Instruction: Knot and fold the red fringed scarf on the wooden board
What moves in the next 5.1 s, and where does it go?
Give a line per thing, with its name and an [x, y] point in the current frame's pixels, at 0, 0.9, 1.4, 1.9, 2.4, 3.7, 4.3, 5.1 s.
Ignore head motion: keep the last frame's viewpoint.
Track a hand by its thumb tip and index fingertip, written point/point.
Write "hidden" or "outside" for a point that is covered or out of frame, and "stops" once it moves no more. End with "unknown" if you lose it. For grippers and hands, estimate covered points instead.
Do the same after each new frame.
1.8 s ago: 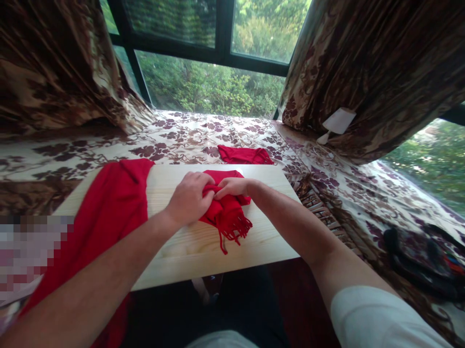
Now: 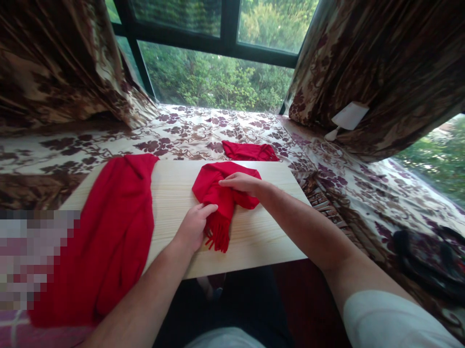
left hand: [221, 205]/[220, 203] [227, 208]/[227, 198] [228, 220]/[220, 209] [225, 220]/[223, 213] [217, 222]/[218, 220] [215, 227]/[217, 224] [219, 215]/[216, 214] [219, 232]/[210, 235]
right hand: [217, 184]/[229, 188] [224, 199]/[225, 196] [220, 191]/[223, 190] [221, 193]/[229, 191] [223, 191]/[229, 188] [228, 198]/[233, 196] [231, 191]/[238, 186] [230, 196]/[236, 196]

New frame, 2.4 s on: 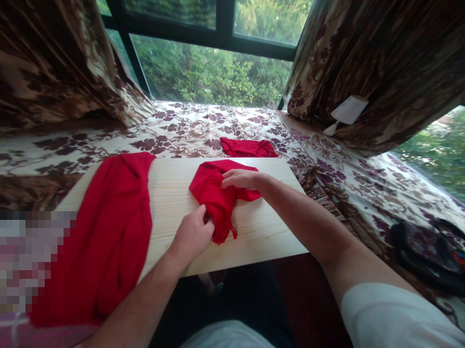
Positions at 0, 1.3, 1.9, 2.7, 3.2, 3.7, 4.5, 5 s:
red fringed scarf: [219, 193] [221, 201] [221, 198] [223, 199] [223, 204] [225, 206] [226, 207] [226, 211]
left hand: [216, 219]/[217, 218] [214, 225]/[216, 222] [218, 213]/[214, 211] [217, 229]/[208, 233] [236, 253]/[229, 256] [254, 297]/[244, 318] [230, 238]/[228, 231] [236, 248]/[233, 247]
right hand: [221, 189]/[227, 186] [226, 195]/[231, 193] [229, 188]/[236, 183] [228, 194]/[235, 194] [223, 194]/[233, 193] [235, 197]/[239, 192] [237, 216]/[240, 219] [231, 219]/[239, 213]

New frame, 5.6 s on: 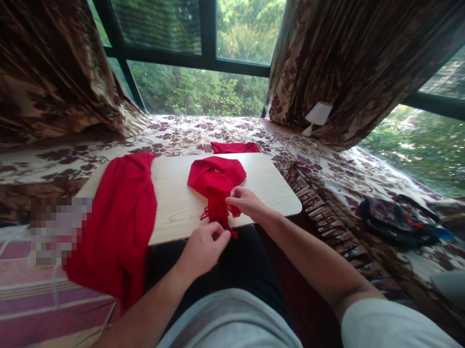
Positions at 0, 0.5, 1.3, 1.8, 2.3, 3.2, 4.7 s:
left hand: [227, 232]/[223, 241] [218, 197]/[217, 204] [215, 179]/[218, 174] [217, 203]/[217, 190] [216, 177]/[213, 166] [217, 182]/[207, 172] [173, 175]/[174, 173]
right hand: [227, 202]/[232, 200] [223, 197]/[229, 195] [221, 183]/[217, 175] [220, 206]/[217, 186] [218, 172]/[225, 161] [219, 179]/[226, 164] [250, 161]/[246, 164]

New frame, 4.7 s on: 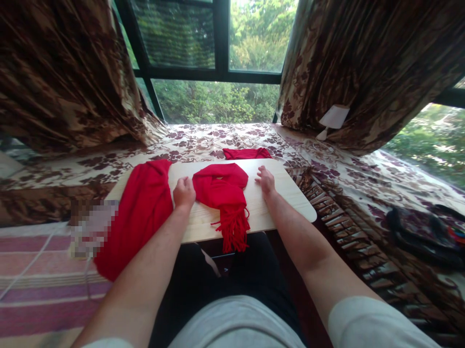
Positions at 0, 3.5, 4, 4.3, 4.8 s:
left hand: [187, 180]/[188, 178] [317, 281]/[324, 278] [221, 205]/[225, 191] [222, 208]/[224, 195] [219, 208]/[223, 195]
right hand: [261, 166]/[256, 169] [251, 181]/[251, 185] [227, 202]/[226, 186] [221, 214]/[222, 194] [234, 202]/[226, 198]

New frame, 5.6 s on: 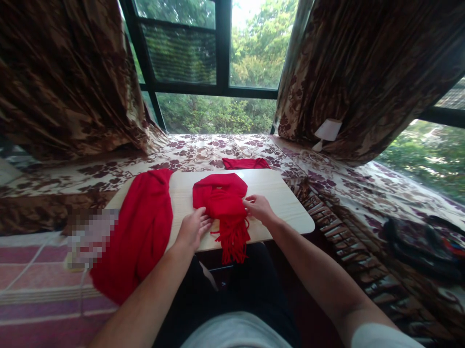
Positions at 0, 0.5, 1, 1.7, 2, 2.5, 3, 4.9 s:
red fringed scarf: [222, 202] [223, 201] [223, 200] [222, 199] [221, 201] [225, 197] [231, 198] [245, 167]
left hand: [205, 207]/[206, 208] [207, 206]/[210, 208] [207, 205]/[210, 206] [221, 203]/[226, 201] [220, 209]/[226, 207] [218, 203]/[223, 201] [222, 203]/[224, 204] [240, 169]/[236, 162]
right hand: [243, 202]/[243, 202] [273, 292]/[253, 275] [297, 297]/[277, 289] [239, 197]/[236, 202] [238, 182]/[235, 182] [242, 182]/[240, 176] [247, 185]/[247, 184] [253, 163]/[252, 162]

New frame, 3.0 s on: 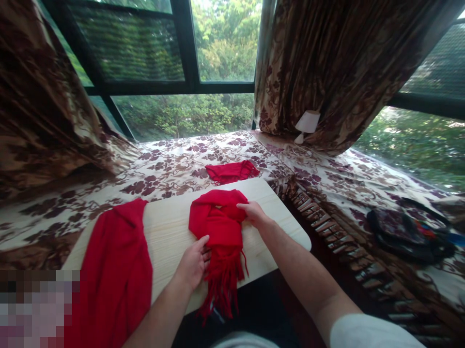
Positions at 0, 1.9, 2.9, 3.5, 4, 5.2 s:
red fringed scarf: [219, 226] [230, 173] [229, 169] stops
long red scarf: [113, 274] [113, 274] [113, 274] [113, 274] [113, 274] [128, 271]
left hand: [210, 238]/[212, 239] [225, 178]/[220, 170] [228, 173]/[225, 167] [212, 195]/[209, 185] [168, 234]/[158, 218] [139, 255]/[130, 244]
right hand: [236, 207]/[235, 205] [238, 168]/[237, 166] [232, 175]/[232, 167] [219, 195]/[220, 183] [194, 237]/[192, 223] [132, 217]/[134, 217]

